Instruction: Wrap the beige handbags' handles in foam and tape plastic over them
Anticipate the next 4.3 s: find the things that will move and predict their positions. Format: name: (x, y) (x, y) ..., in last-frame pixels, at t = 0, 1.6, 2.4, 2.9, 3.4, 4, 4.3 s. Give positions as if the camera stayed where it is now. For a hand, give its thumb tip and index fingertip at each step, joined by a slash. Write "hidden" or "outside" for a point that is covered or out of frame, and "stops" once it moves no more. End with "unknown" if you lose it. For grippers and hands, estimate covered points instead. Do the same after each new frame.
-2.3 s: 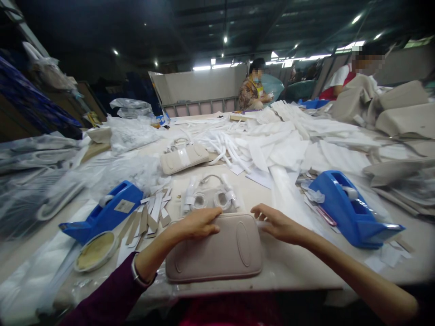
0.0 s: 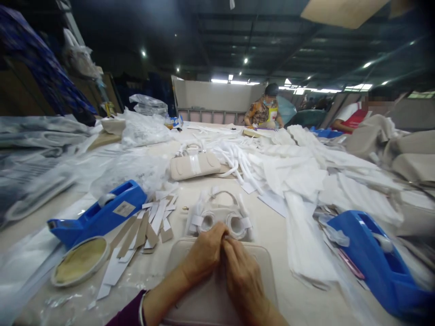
beige handbag with wrapped handles: (220, 267) (225, 257) (223, 261) (222, 262) (224, 262) (221, 259) (221, 258)
translucent white plastic strip: hidden (332, 249) (327, 239) (342, 270) (349, 287) (364, 320) outside
left hand: (221, 242)/(229, 240) (225, 201)/(228, 203) (224, 201)/(228, 202) (225, 201)/(228, 202) (225, 201)/(229, 201) (230, 202)/(227, 205) (234, 206)/(231, 205)
right hand: (231, 257)/(219, 243) (306, 199)/(312, 206) (305, 194)/(310, 197) (301, 208)/(308, 211) unknown

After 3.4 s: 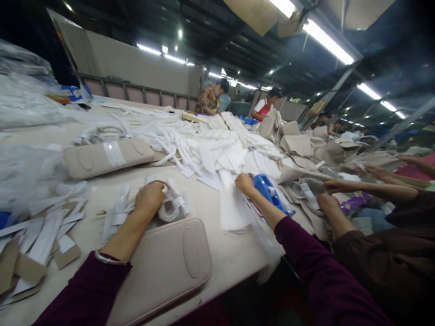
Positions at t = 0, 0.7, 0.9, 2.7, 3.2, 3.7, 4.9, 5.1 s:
beige handbag with wrapped handles: (162, 255) (159, 254) (159, 253) (159, 252) (161, 252) (163, 254) (152, 266) (158, 265)
translucent white plastic strip: (256, 227) (260, 244) (252, 268) hidden hidden outside (137, 181) (138, 224)
left hand: (158, 193)/(164, 192) (165, 192)/(163, 196) (170, 196)/(167, 196) (139, 185)/(135, 189) (126, 187)/(128, 184) (141, 189)/(146, 185) (117, 172)/(134, 178) (148, 186)/(152, 194)

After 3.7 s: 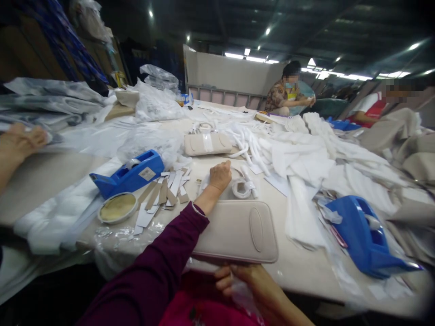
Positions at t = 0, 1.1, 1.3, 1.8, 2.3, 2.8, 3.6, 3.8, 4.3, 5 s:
translucent white plastic strip: (243, 297) (234, 162) (227, 192) (223, 233) (223, 230) (227, 231) (219, 234) (218, 237) (226, 233) (226, 251)
left hand: (227, 170)/(229, 168) (221, 153)/(227, 160) (233, 168)/(234, 175) (234, 179)/(235, 182) (221, 185)/(234, 183) (221, 190)/(231, 183) (225, 183)/(232, 183) (225, 184)/(232, 186) (229, 186)/(233, 187) (222, 240)/(235, 233)
right hand: (229, 269)/(220, 276) (229, 171)/(227, 171) (232, 189)/(222, 192) (222, 230)/(216, 227) (224, 235)/(217, 230) (230, 231)/(222, 227) (224, 236)/(216, 228) (222, 239)/(214, 231) (230, 254)/(220, 249) (243, 275)/(227, 260)

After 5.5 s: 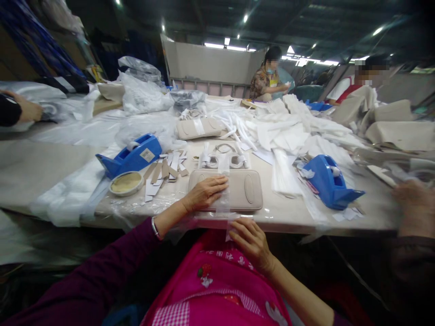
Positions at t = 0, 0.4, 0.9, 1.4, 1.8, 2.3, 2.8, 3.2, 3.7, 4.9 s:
translucent white plastic strip: (224, 206) (222, 212) (218, 200) (220, 179) (222, 176) (224, 179) (225, 179) (225, 178) (227, 178) (221, 189)
left hand: (221, 195)/(230, 187) (222, 199)/(229, 184) (223, 198)/(228, 182) (213, 192)/(218, 189) (219, 194)/(224, 185) stops
right hand: (236, 237)/(230, 235) (226, 249)/(217, 249) (226, 223)/(216, 227) (224, 175)/(220, 179) (225, 175)/(223, 178) (256, 158)/(253, 160) (360, 174)/(357, 175) (373, 185)/(370, 185) (344, 193)/(343, 194) (219, 173)/(223, 175)

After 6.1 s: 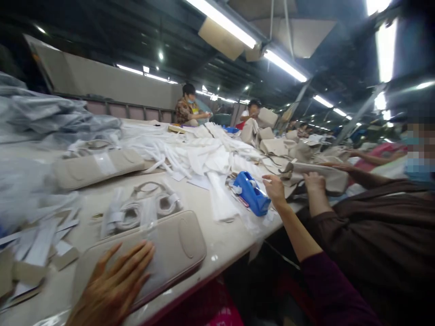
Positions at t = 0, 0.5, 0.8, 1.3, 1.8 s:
translucent white plastic strip: (152, 244) (153, 240) (151, 242) (147, 248) (143, 260)
left hand: (145, 274)/(159, 255) (138, 269)/(158, 255) unknown
right hand: (264, 181)/(261, 179) (269, 183)/(269, 187) (275, 204)/(274, 205) (201, 221)/(203, 230) (141, 235)/(144, 240)

